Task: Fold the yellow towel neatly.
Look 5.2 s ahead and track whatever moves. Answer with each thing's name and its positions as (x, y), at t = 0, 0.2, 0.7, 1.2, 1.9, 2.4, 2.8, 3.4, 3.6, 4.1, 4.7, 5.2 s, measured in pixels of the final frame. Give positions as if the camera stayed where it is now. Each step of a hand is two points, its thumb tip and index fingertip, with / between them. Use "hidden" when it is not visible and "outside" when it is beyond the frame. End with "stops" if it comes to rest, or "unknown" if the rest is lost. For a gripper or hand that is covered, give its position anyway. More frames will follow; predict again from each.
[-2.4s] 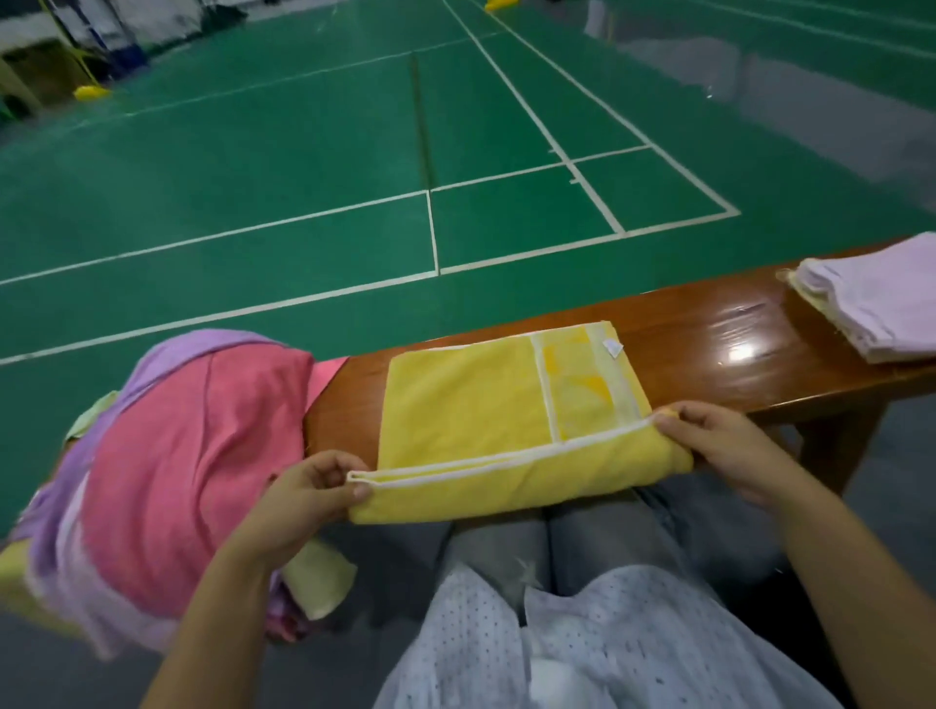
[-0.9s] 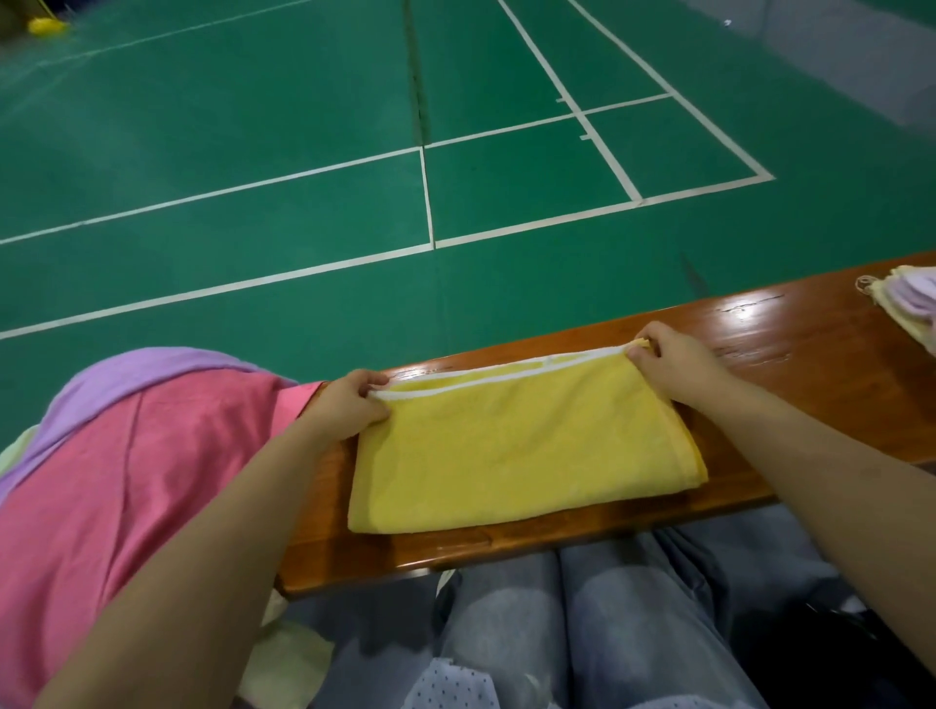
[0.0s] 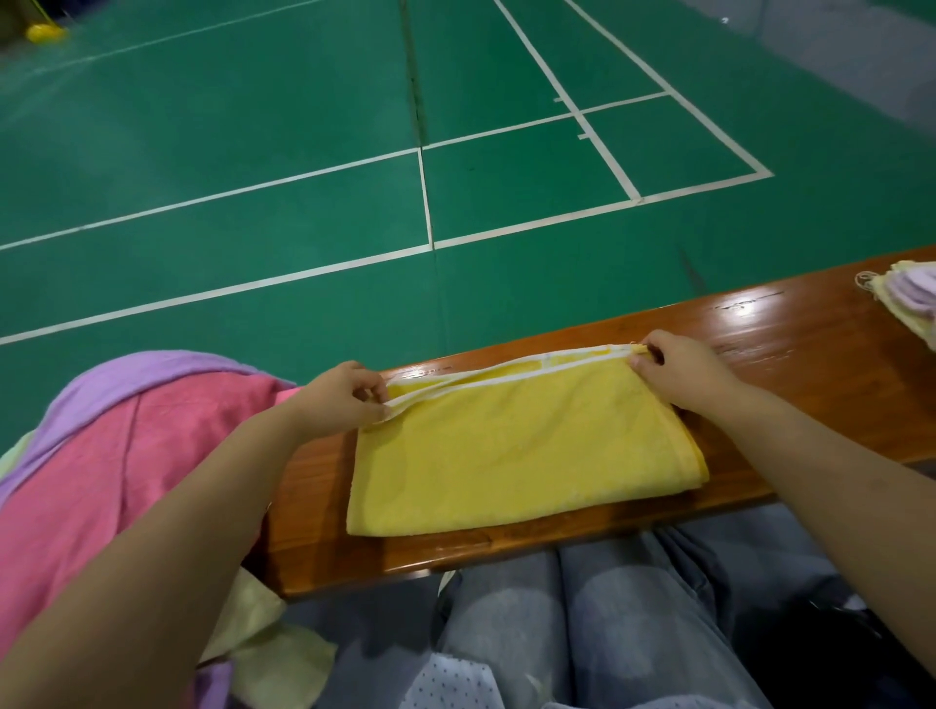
yellow towel with white trim: (524, 444) (524, 444) (522, 443) (522, 430) (523, 421) (521, 422) (545, 448) (461, 456) (466, 445) (463, 445) (458, 458) (447, 459)
left hand: (388, 409)/(390, 406) (374, 393)/(372, 389) (373, 374)/(354, 375) (371, 366)/(364, 362) (359, 418)/(337, 403) (359, 478)/(360, 482) (395, 540)/(382, 534) (417, 501)/(439, 487) (369, 500)/(399, 506) (397, 490)/(389, 486) (402, 453)/(373, 437) (380, 464)/(344, 437)
right hand: (632, 353)/(641, 347) (636, 353)/(642, 350) (638, 352)/(642, 354) (650, 333)/(654, 336) (669, 381)/(695, 364) (653, 461)/(666, 452) (712, 454)/(730, 444) (477, 416)/(499, 411) (417, 537)/(414, 478) (431, 535)/(424, 531) (493, 486)/(522, 430) (485, 485)/(515, 421)

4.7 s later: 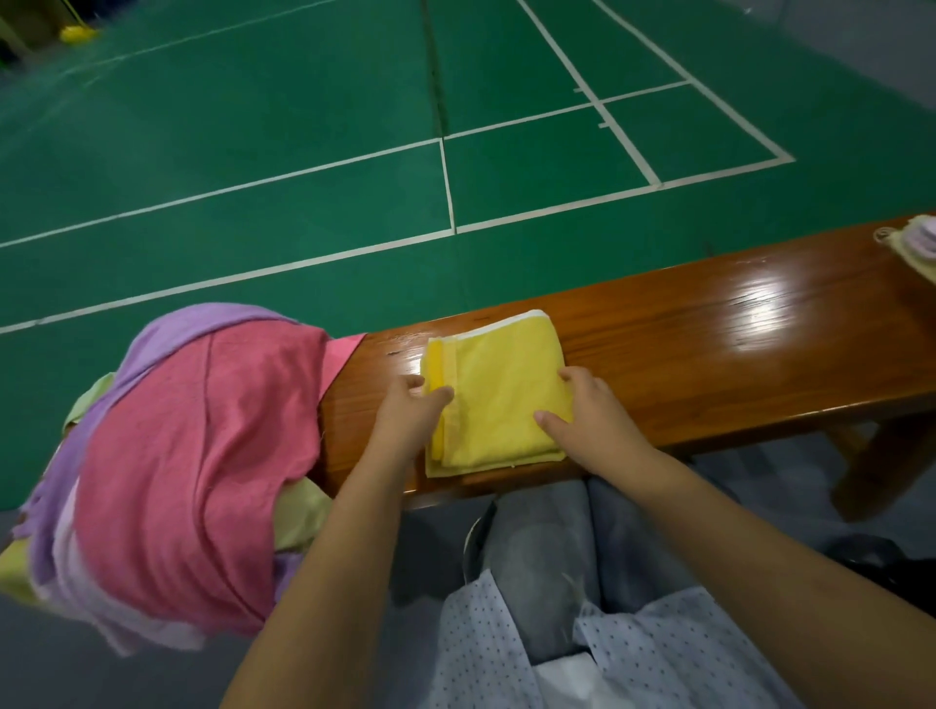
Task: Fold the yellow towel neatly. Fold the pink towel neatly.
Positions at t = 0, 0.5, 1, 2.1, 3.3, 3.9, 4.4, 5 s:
yellow towel with white trim: (497, 393) (487, 395) (513, 399) outside hidden hidden hidden hidden
bright pink towel: (202, 468) (202, 468) (202, 468) (202, 468) (202, 468) (235, 469) (236, 469) (409, 419)
left hand: (450, 381)/(420, 372) (428, 394)/(393, 373) (480, 391)/(438, 393) outside (369, 366)/(354, 359) (119, 524)/(110, 522) (113, 481)/(61, 512) (312, 394)/(299, 396)
right hand: (532, 411)/(558, 365) (525, 410)/(551, 358) (542, 377)/(562, 374) outside (443, 382)/(449, 354) (252, 496)/(256, 469) (244, 478)/(261, 484) (385, 369)/(390, 361)

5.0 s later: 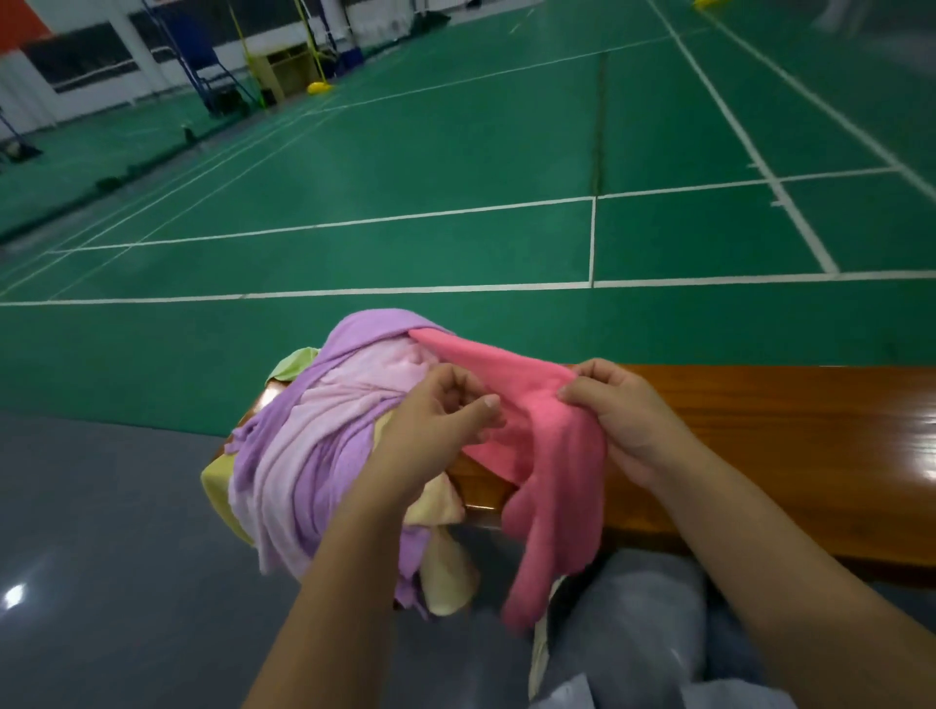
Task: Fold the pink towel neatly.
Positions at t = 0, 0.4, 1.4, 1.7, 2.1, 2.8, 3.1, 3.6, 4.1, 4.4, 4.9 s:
bright pink towel: (544, 446) (626, 430) (744, 455) (739, 456) (744, 407) (824, 406) (837, 387) (703, 379) (734, 417) (726, 409) (702, 439)
left hand: (493, 401)/(485, 399) (530, 386)/(527, 334) (574, 435)/(606, 410) (561, 426)/(566, 428) (529, 338)/(533, 353) (640, 435)/(645, 433) (643, 319)/(615, 316) (556, 261)/(555, 251) (683, 372)/(675, 369) (527, 279)/(521, 285) (628, 405)/(625, 395)
right hand: (551, 396)/(563, 390) (659, 379)/(674, 368) (846, 457)/(833, 404) (853, 458)/(859, 450) outside (675, 463)/(671, 411) (667, 425)/(663, 407) (752, 362)/(749, 360) (718, 403)/(733, 376) (822, 345)/(838, 347) (742, 506)/(749, 479)

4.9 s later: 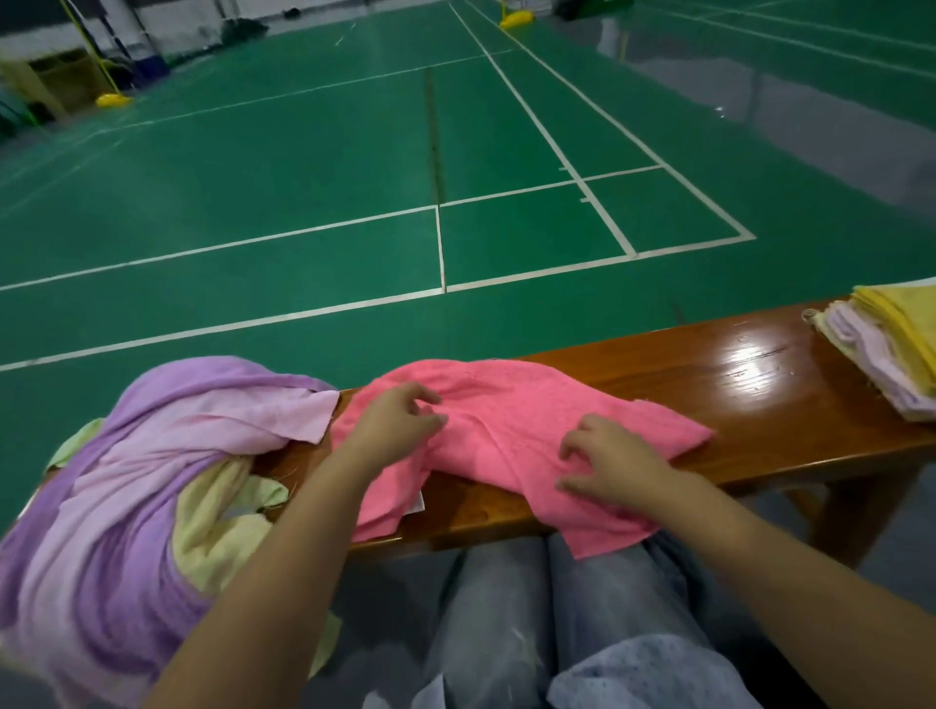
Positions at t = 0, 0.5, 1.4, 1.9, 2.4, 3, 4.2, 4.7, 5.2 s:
bright pink towel: (505, 431) (504, 418) (498, 419) (497, 420) (499, 426) (508, 440) (511, 323) (502, 315) (484, 285)
left hand: (442, 413)/(440, 404) (506, 459)/(512, 461) (497, 459)/(492, 439) (489, 459)/(484, 441) (475, 470)/(490, 458) (436, 409)/(431, 411) (280, 273)/(319, 281) (288, 259)/(268, 259) (221, 166)/(225, 149)
right hand: (553, 480)/(558, 453) (533, 421)/(534, 427) (520, 455)/(520, 443) (510, 483)/(492, 464) (516, 483)/(505, 465) (555, 509)/(552, 497) (706, 161)/(708, 138) (672, 172)/(688, 154) (692, 109)/(702, 90)

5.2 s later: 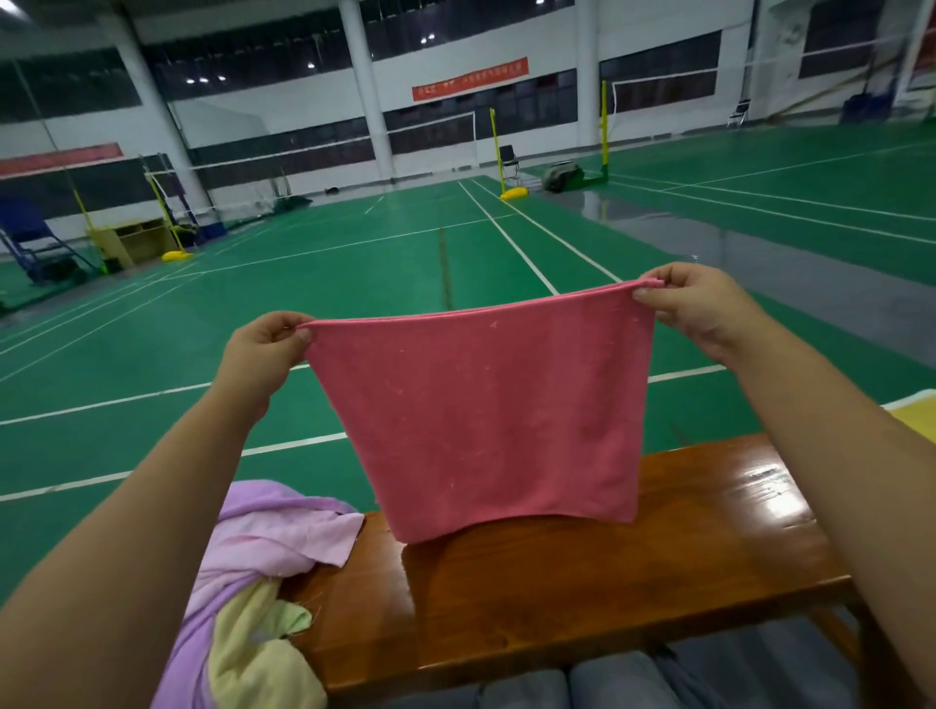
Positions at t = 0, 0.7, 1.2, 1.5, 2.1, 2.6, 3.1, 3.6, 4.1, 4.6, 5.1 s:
bright pink towel: (494, 417) (488, 436) (520, 538) (523, 546) (521, 559) (525, 558) (519, 553) (529, 548) (524, 438) (515, 430) (503, 468)
left hand: (307, 334)/(314, 325) (265, 356)/(281, 341) (485, 467)/(500, 454) (510, 491)/(496, 495) (509, 509)/(505, 494) (509, 513)/(507, 488) (451, 513)/(465, 465) (474, 498)/(476, 493) (416, 348)/(417, 337) (400, 335)/(415, 325) (405, 349)/(410, 336)
right hand: (632, 297)/(635, 288) (670, 280)/(663, 262) (530, 439)/(521, 434) (519, 487)/(510, 464) (517, 500)/(504, 475) (526, 505)/(520, 478) (539, 488)/(527, 476) (561, 479)/(547, 469) (586, 316)/(572, 312) (585, 302)/(573, 297) (576, 311)/(563, 305)

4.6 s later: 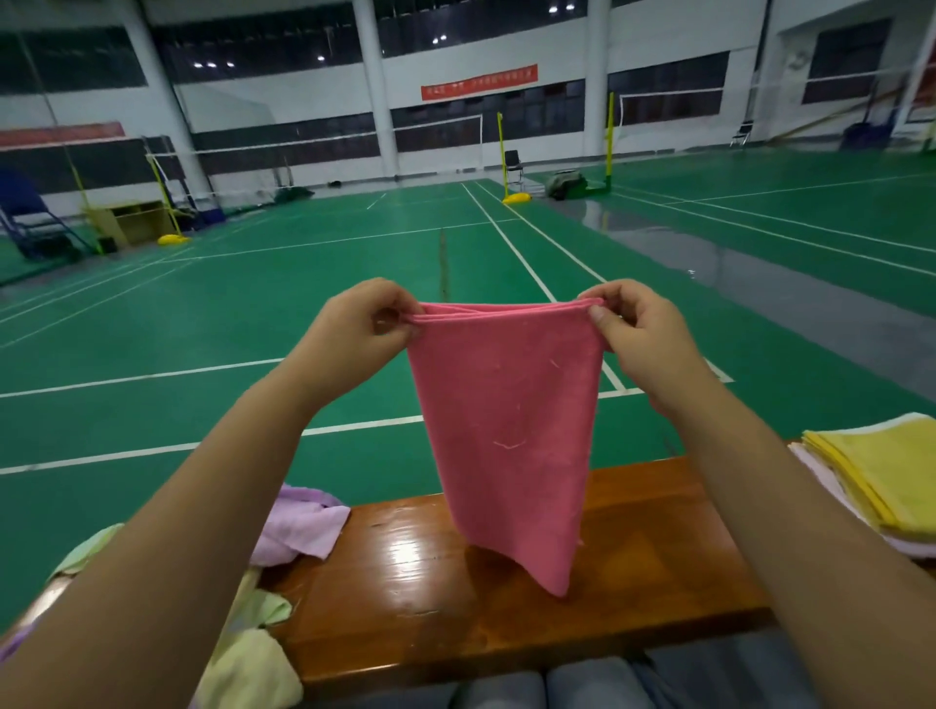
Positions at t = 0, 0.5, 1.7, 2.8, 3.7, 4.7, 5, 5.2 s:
bright pink towel: (512, 431) (498, 469) (506, 577) (505, 549) (586, 559) (753, 504) (761, 505) (761, 505)
left hand: (401, 329)/(417, 320) (406, 344)/(412, 331) (444, 533)/(443, 532) (437, 535)/(427, 558) (538, 556)/(537, 557) (701, 504)/(678, 491) (668, 521)/(652, 511) (554, 527)/(544, 516)
right hand: (589, 307)/(578, 301) (579, 316)/(567, 309) (571, 522)/(559, 513) (566, 529)/(583, 520) (639, 549)/(640, 549) (849, 521)/(837, 508) (753, 503)/(754, 480) (625, 505)/(625, 485)

